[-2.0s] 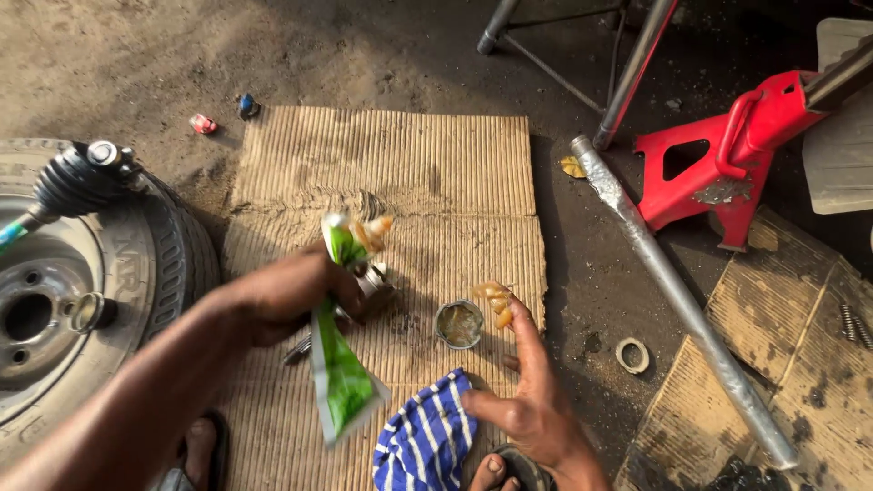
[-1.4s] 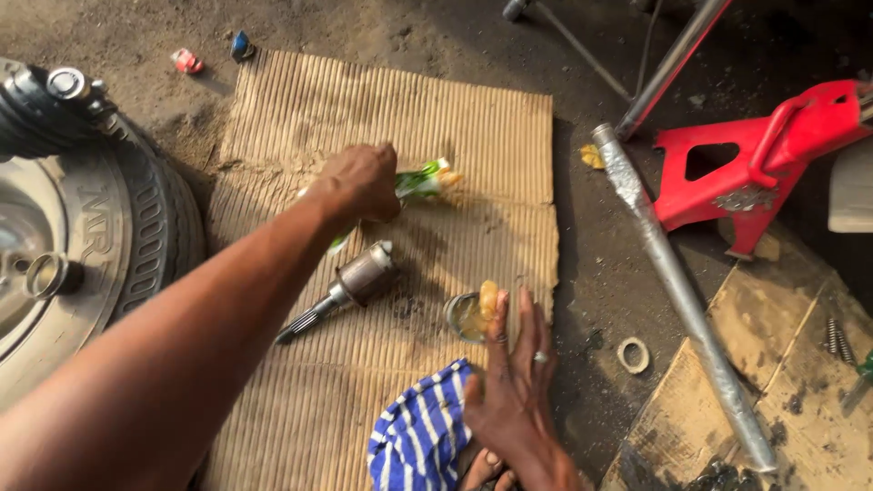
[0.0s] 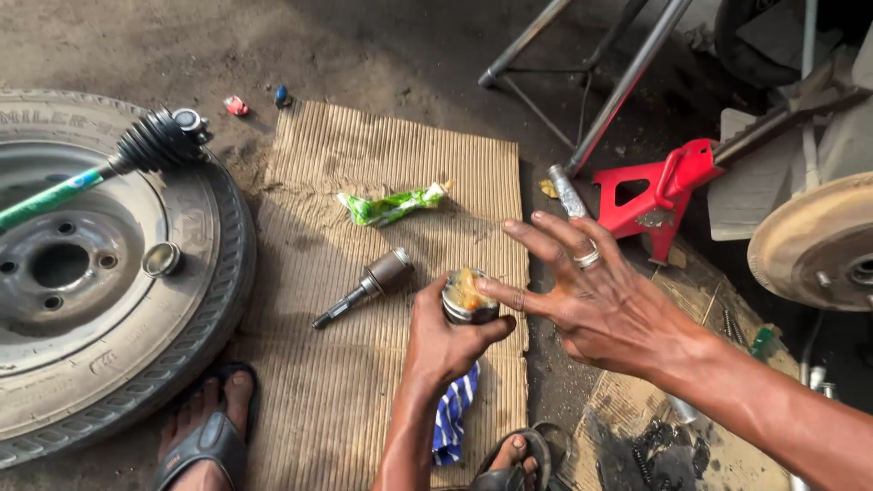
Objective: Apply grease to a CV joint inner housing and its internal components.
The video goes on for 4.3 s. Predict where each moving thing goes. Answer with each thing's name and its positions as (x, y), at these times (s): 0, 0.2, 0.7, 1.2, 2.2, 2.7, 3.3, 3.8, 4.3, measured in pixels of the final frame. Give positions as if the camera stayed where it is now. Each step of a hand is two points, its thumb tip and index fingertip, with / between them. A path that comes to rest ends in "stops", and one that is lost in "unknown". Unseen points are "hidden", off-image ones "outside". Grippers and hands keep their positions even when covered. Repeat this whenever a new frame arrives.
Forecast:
short metal CV joint housing: (469, 299) (482, 312) (495, 330) (493, 354) (517, 285) (514, 292) (512, 336) (509, 366) (509, 363)
left hand: (507, 324)/(486, 295) (509, 344)/(491, 303) (510, 379)/(510, 347) (477, 401)/(529, 356) (527, 310)/(494, 257) (531, 312)/(495, 270) (509, 360)/(531, 313) (507, 398)/(544, 353) (497, 388)/(528, 322)
right hand: (573, 305)/(471, 286) (591, 324)/(508, 308) (611, 343)/(524, 330) (614, 353)/(526, 331) (578, 327)/(530, 273) (588, 330)/(514, 277) (616, 322)/(507, 300) (614, 340)/(504, 320) (607, 335)/(499, 324)

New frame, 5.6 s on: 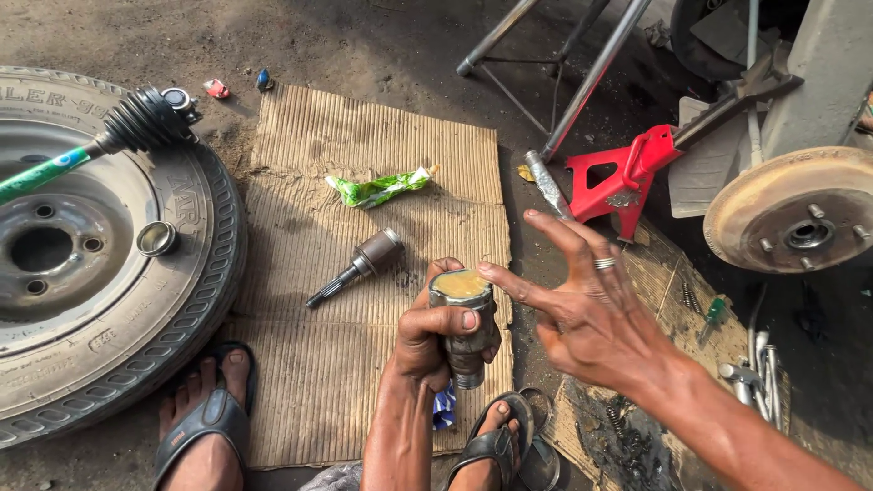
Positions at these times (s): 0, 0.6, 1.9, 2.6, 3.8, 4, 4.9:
short metal CV joint housing: (462, 308) (438, 298) (358, 241) (348, 253) (460, 372) (511, 369) (539, 374)
small metal coil spring: hidden hidden (817, 220) hidden (698, 388) (664, 372) (568, 368)
left hand: (468, 320)/(461, 268) (440, 287)/(447, 271) (400, 253)/(351, 211) (392, 272)/(331, 220) (501, 404)/(448, 324) (541, 402)/(492, 319) (556, 399)/(521, 321)
right hand: (547, 314)/(482, 278) (582, 319)/(530, 269) outside/(862, 223) outside (740, 394)/(770, 372) (720, 370)/(741, 320) (586, 364)/(626, 304)

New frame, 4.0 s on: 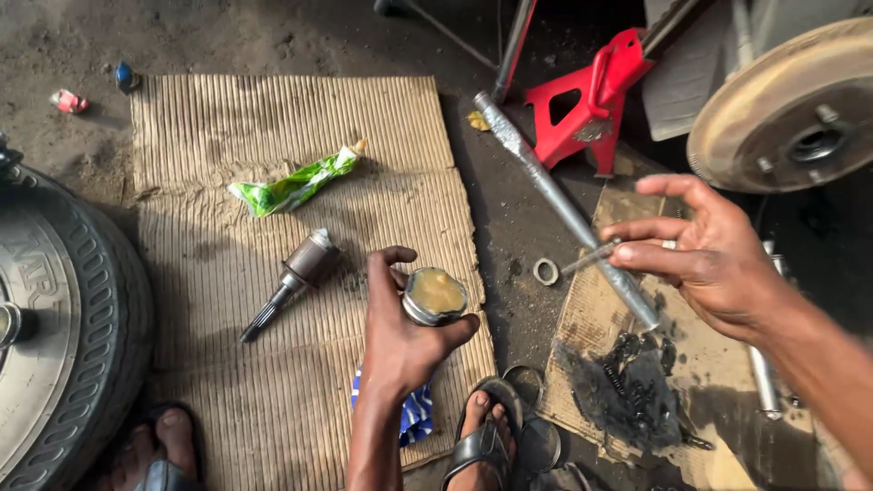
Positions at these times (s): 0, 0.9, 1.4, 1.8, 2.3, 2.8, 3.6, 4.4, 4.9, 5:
short metal CV joint housing: (435, 297) (466, 294) (440, 295) (432, 292) (444, 293) (443, 289) (441, 294) (438, 297) (430, 289) (431, 289)
small metal coil spring: (589, 258) (479, 278) (447, 277) (435, 275) (440, 281) (440, 282) hidden hidden hidden hidden
left hand: (471, 321)/(406, 253) (488, 314)/(436, 247) (468, 312)/(410, 255) (460, 310)/(402, 256) (476, 306)/(404, 256) (479, 298)/(397, 252) (471, 311)/(401, 255) (468, 313)/(402, 257) (468, 304)/(399, 253) (466, 304)/(399, 253)
right hand: (636, 239)/(651, 185) (495, 269)/(519, 196) (478, 297)/(477, 234) (471, 329)/(449, 260) (489, 321)/(442, 264) (488, 316)/(445, 271) (496, 329)/(446, 294) (513, 296)/(440, 257) (515, 332)/(433, 246) (513, 335)/(435, 251)

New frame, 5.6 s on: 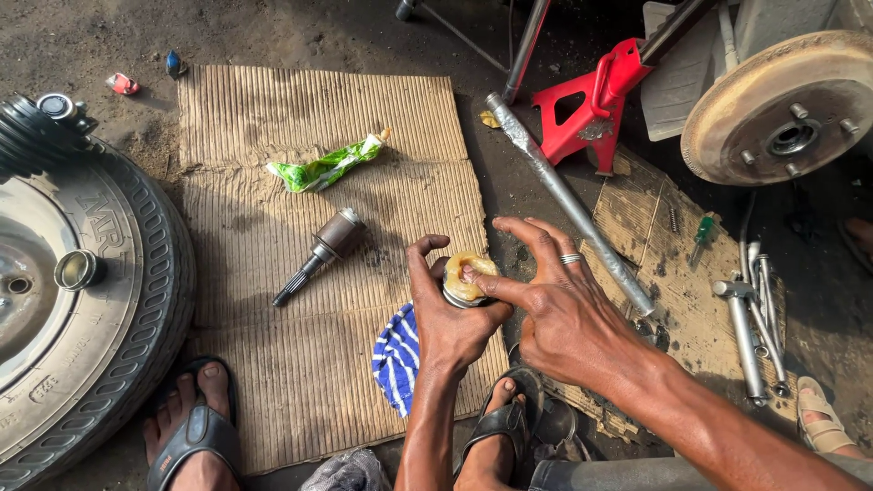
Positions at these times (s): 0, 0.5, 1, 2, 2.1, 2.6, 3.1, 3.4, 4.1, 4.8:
short metal CV joint housing: (469, 281) (467, 279) (462, 286) (458, 292) (456, 293) (447, 290) (435, 284) (442, 286) (444, 283) (467, 285)
left hand: (501, 303)/(446, 241) (496, 306)/(437, 237) (497, 315)/(435, 235) (487, 332)/(441, 243) (485, 335)/(440, 243) (471, 324)/(420, 245) (464, 317)/(408, 252) (469, 320)/(411, 242) (466, 315)/(405, 235) (498, 323)/(440, 240)
right hand: (542, 316)/(473, 282) (555, 304)/(493, 287) (549, 312)/(461, 276) (542, 315)/(454, 253) (543, 318)/(449, 263) (542, 316)/(463, 298) (533, 286)/(446, 272) (533, 310)/(462, 252) (546, 336)/(471, 281) (529, 352)/(461, 287)

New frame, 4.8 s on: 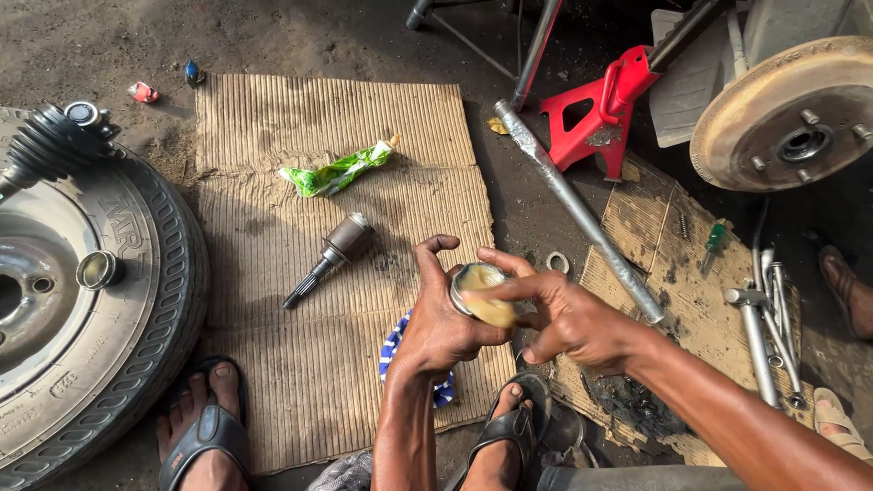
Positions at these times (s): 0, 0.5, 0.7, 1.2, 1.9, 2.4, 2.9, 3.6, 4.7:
short metal CV joint housing: (479, 291) (469, 281) (469, 285) (466, 274) (465, 265) (471, 297) (454, 323) (449, 294) (451, 275)
left hand: (509, 329)/(452, 245) (498, 311)/(437, 234) (497, 316)/(442, 235) (498, 300)/(430, 235) (498, 271)/(409, 236) (499, 324)/(448, 245) (459, 372)/(462, 265) (476, 336)/(438, 260) (475, 277)/(406, 238)
right hand: (540, 358)/(473, 293) (561, 301)/(478, 261) (556, 298)/(466, 255) (551, 310)/(463, 255) (549, 304)/(463, 256) (563, 300)/(465, 269) (552, 312)/(456, 297) (538, 318)/(463, 283) (517, 343)/(453, 267)

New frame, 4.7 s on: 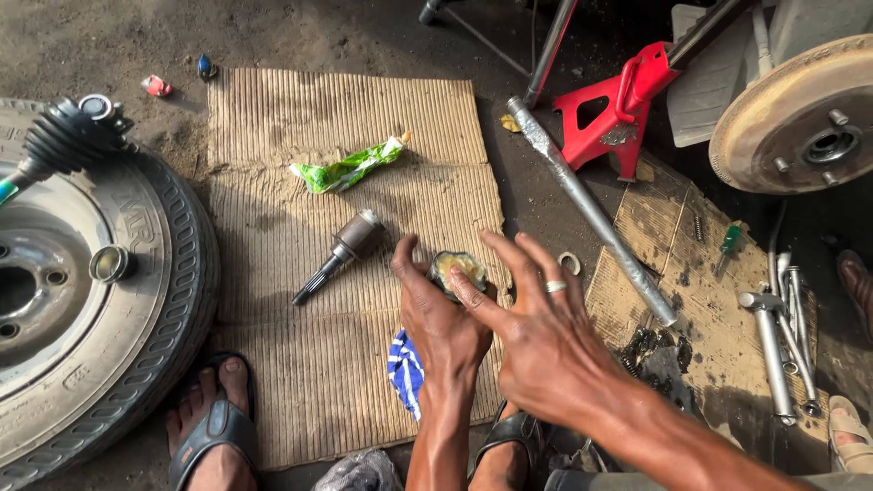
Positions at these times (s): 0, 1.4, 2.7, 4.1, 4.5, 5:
short metal CV joint housing: (457, 276) (453, 273) (440, 245) (420, 265) stops
blue and white striped rag: (406, 372) (406, 372) (406, 372) (472, 307) (450, 321) (460, 282)
left hand: (481, 278)/(412, 238) (479, 294)/(393, 232) (434, 265)/(402, 205) (438, 260)/(462, 262) (411, 274)/(437, 289) (419, 255)/(469, 264)
right hand: (523, 345)/(459, 268) (557, 289)/(472, 259) (526, 375)/(492, 338) (476, 355)/(464, 266) (482, 383)/(464, 363) (468, 311)/(470, 315)

